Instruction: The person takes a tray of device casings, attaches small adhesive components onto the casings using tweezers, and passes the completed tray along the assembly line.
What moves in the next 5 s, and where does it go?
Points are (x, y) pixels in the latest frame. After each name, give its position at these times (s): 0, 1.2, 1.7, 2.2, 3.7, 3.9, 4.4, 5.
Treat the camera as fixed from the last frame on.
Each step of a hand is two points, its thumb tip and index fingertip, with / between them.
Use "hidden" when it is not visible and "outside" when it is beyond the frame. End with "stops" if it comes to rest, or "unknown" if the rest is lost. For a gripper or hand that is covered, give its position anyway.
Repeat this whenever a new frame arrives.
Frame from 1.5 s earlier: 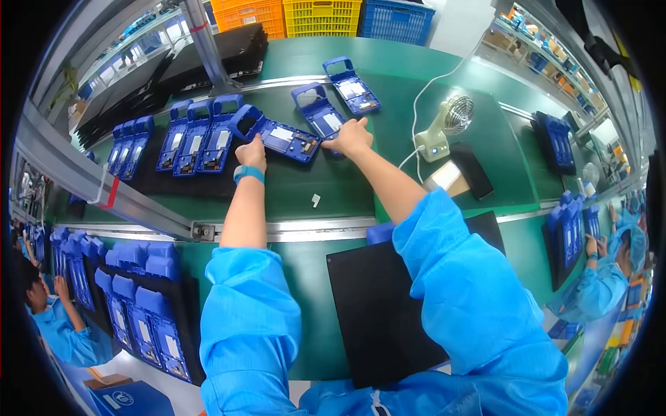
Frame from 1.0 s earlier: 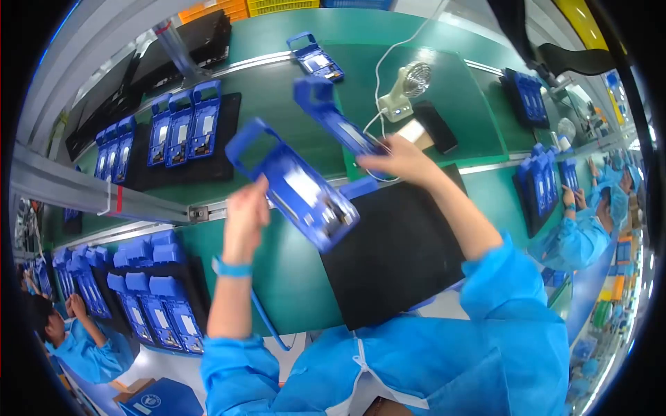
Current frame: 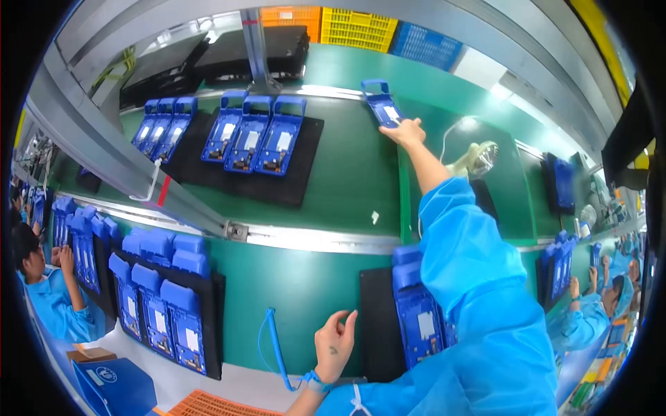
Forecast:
blue device casing: (384, 107) (486, 282) stops
black tray with three blue casings: (250, 148) (250, 148) (271, 163) (293, 200) (464, 348) (454, 359) (443, 356) (401, 353)
metal tweezers: hidden (406, 262) (334, 186) (370, 170) hidden hidden hidden hidden
left hand: (354, 316)/(347, 318) (328, 317)/(335, 315) (247, 254)/(261, 258) (265, 236)/(258, 254) (442, 311)/(419, 297) (451, 316)/(436, 298) (439, 294)/(431, 278) (226, 317)/(231, 320)
right hand: (380, 130)/(402, 126) (418, 267)/(407, 257) (318, 196)/(331, 204) (370, 169)/(375, 174) (420, 398)/(432, 392) (415, 396)/(422, 395) (384, 389)/(389, 386) (358, 391)/(352, 392)

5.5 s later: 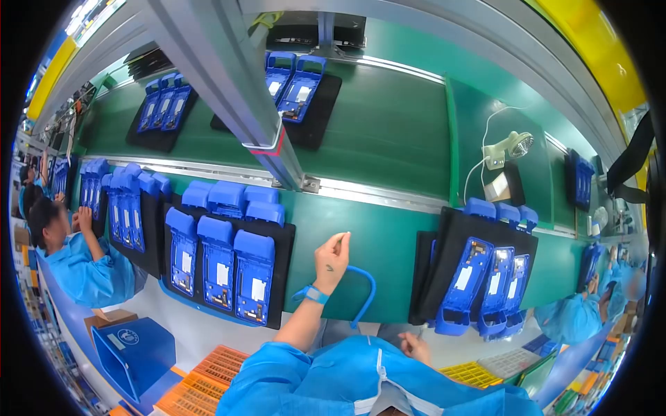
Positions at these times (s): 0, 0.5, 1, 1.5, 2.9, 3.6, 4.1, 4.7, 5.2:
black tray with three blue casings: (291, 99) (291, 99) (348, 113) (428, 166) (481, 255) stops
black tray with three blue casings: (162, 112) (162, 112) (162, 112) (162, 112) (162, 112) (162, 112) (173, 123) (231, 112) (373, 134)
metal tweezers: hidden (347, 134) (424, 110) (482, 166) (555, 284) (265, 120) (218, 134) (311, 89) (438, 126)
left hand: (348, 236)/(348, 238) (341, 256)/(345, 258) (338, 197)/(348, 204) (336, 155)/(351, 169) (445, 277)/(430, 290) (349, 254)/(344, 264) (349, 251)/(340, 264) (350, 251)/(345, 261) (333, 147)/(333, 151)
right hand: (409, 331)/(398, 336) (335, 139)/(340, 144) (409, 115)/(412, 118) (483, 186)/(480, 161) (546, 295)/(553, 286) (252, 122)/(249, 125) (206, 135)/(210, 137) (308, 96)/(310, 100) (425, 129)/(434, 137)

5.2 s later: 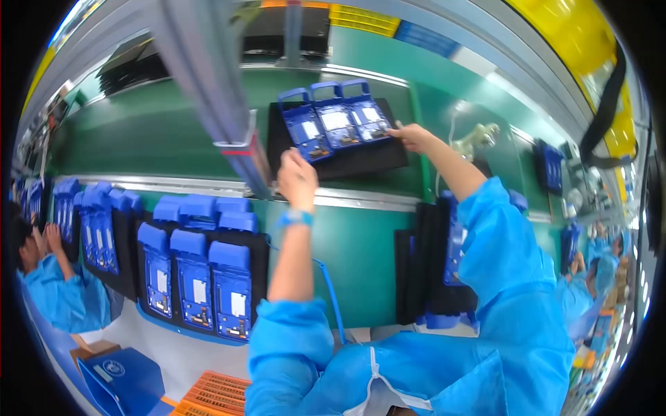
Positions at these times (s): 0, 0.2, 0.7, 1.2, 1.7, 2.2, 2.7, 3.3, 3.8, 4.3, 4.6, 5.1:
black foam tray: (411, 272) (411, 272) (411, 272) (411, 272) (411, 272) (437, 260) (455, 251) (518, 262) (534, 266) (533, 275) stops
black tray with three blue casings: (432, 281) (432, 281) (432, 281) (432, 281) (432, 281) (432, 281) (542, 313) (538, 273) (548, 265) (544, 285) stops
black tray with three blue casings: (456, 244) (456, 244) (456, 244) (456, 244) (456, 244) (456, 244) (500, 209) (529, 261) (549, 259) (550, 279) stops
black tray with three blue casings: (336, 133) (344, 136) (366, 135) (453, 163) (515, 270) (476, 268) (521, 266) (552, 254) (565, 251) (564, 266) stops
metal tweezers: (400, 126) (402, 130) (420, 116) (511, 141) (541, 268) (527, 270) (544, 280) (574, 266) (540, 325) (497, 339) (475, 358) (488, 332)
left hand: (295, 149)/(295, 155) (289, 150)/(278, 158) (301, 130)/(299, 148) (356, 138)/(345, 173) (459, 271)/(441, 291) (396, 257)/(386, 254) (457, 264)/(444, 257) (519, 255)/(502, 252) (538, 250)/(521, 246) (534, 287)/(531, 294) (492, 317)/(497, 308) (452, 329)/(457, 318)
right hand: (387, 129)/(395, 137) (386, 135)/(399, 141) (405, 123)/(415, 126) (499, 149)/(501, 156) (532, 271)/(531, 268) (520, 274)/(516, 273) (540, 278)/(537, 279) (569, 263)/(573, 266) (536, 322)/(538, 322) (493, 339)/(494, 338) (472, 356)/(474, 357) (487, 331)/(488, 329)

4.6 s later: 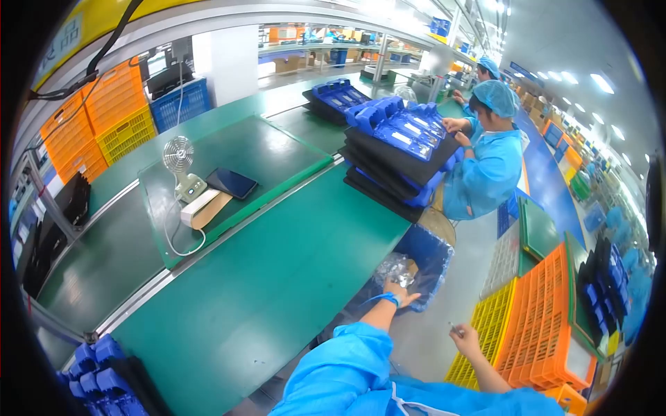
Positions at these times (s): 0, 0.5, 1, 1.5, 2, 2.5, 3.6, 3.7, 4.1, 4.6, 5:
metal tweezers: (457, 331) (414, 314) (479, 263) (589, 237) (643, 214) hidden hidden hidden hidden hidden hidden
left hand: (420, 281)/(416, 267) (385, 341)/(383, 323) (292, 404)/(287, 396) (221, 408)/(222, 401) unknown
right hand: (450, 335)/(454, 332) (410, 315)/(409, 313) (462, 256)/(444, 159) (622, 190)/(615, 97) unknown

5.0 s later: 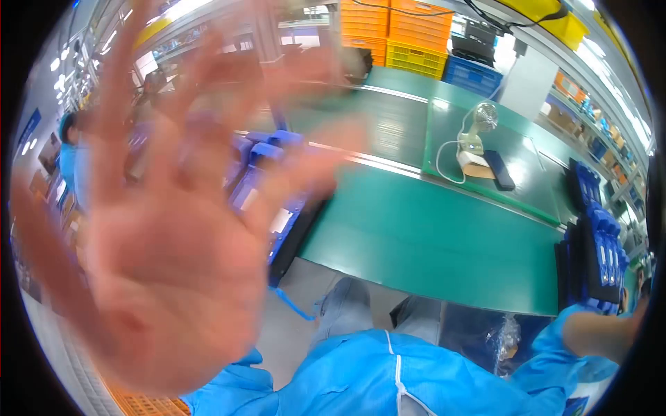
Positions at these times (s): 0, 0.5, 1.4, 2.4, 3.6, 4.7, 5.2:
black tray with three blue casings: (273, 208) (273, 208) (256, 203) (262, 200) (312, 223) stops
metal tweezers: hidden hidden (320, 227) (338, 203) (238, 226) (244, 222) (246, 222)

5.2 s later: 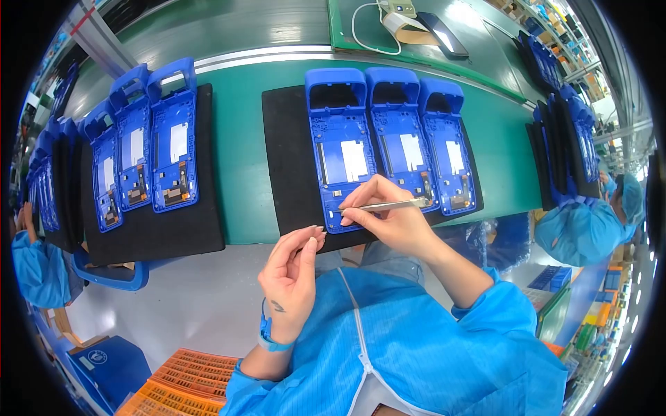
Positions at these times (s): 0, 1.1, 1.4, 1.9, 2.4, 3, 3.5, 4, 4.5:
metal tweezers: (383, 206) (434, 195) (431, 204) (430, 204) (436, 204) (452, 199) (453, 196) (484, 193) (480, 193)
left hand: (311, 243)/(314, 227) (350, 247)/(353, 235) (375, 240)/(378, 230) (376, 238)/(378, 228) (380, 236)/(382, 225) (405, 235)/(407, 227) (405, 235)/(406, 226) (425, 228)/(421, 208) (439, 223)/(426, 197)
right hand: (351, 213)/(357, 207) (402, 205)/(412, 199) (398, 211)/(408, 206) (401, 204)/(411, 202) (404, 213)/(415, 209) (423, 203)/(432, 198) (424, 202)/(433, 197) (460, 193)/(468, 191) (457, 193)/(465, 190)

